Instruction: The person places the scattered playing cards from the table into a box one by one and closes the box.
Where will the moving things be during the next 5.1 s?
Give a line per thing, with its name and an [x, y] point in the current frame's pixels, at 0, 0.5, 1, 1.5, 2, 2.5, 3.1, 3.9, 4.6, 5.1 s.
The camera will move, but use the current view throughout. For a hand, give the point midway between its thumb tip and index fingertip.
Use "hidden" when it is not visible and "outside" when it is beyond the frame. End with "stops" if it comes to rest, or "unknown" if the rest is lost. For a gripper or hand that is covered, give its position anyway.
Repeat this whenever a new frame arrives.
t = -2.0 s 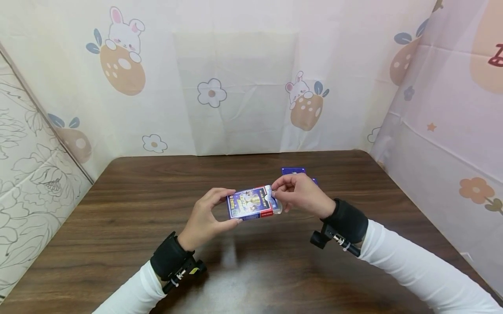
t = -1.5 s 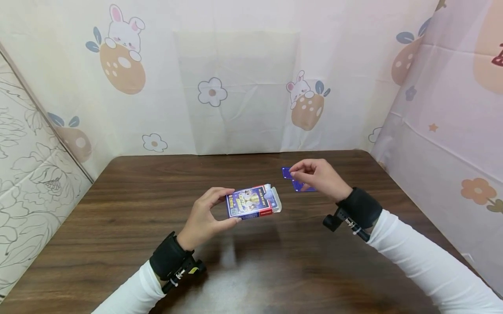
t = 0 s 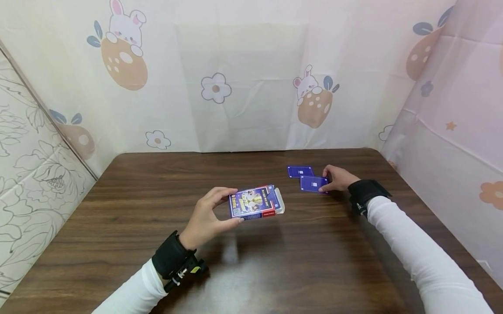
blue-backed playing card: [314, 184] [313, 181] [300, 186] [298, 198] [296, 204] [292, 209] [289, 212] [284, 208] [281, 208] hidden
right hand: [332, 184] [332, 173] [318, 174] [316, 184] [312, 188] [301, 194] [291, 197] [293, 199] [287, 201] [286, 199]

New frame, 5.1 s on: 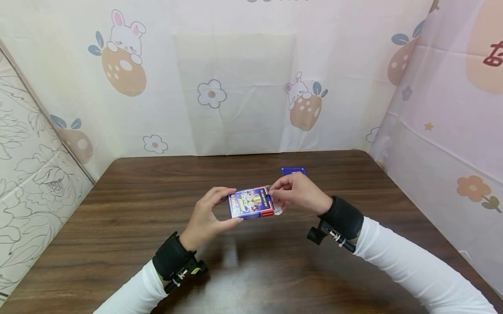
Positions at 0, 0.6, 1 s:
right hand: [279, 196] [312, 174] unknown

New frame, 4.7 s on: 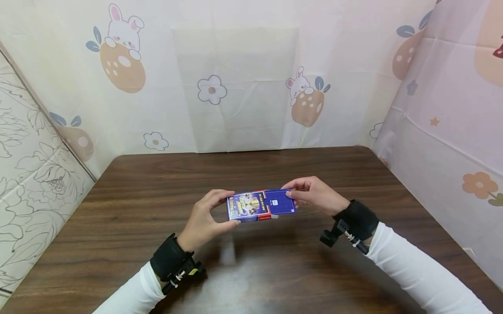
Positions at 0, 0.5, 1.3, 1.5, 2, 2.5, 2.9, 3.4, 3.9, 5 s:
purple and red playing card box: [249, 206] [252, 207] [253, 207] [254, 207] [252, 207] [245, 186] [255, 157] [257, 154] [255, 163] [255, 169]
left hand: [244, 208] [248, 210] [249, 209] [249, 210] [248, 209] [240, 190] [249, 165] [262, 162] [261, 163] [264, 173]
right hand: [293, 194] [284, 195] [283, 205] [280, 207] [278, 205] [289, 191] [284, 155] [279, 142] [274, 149] [272, 161]

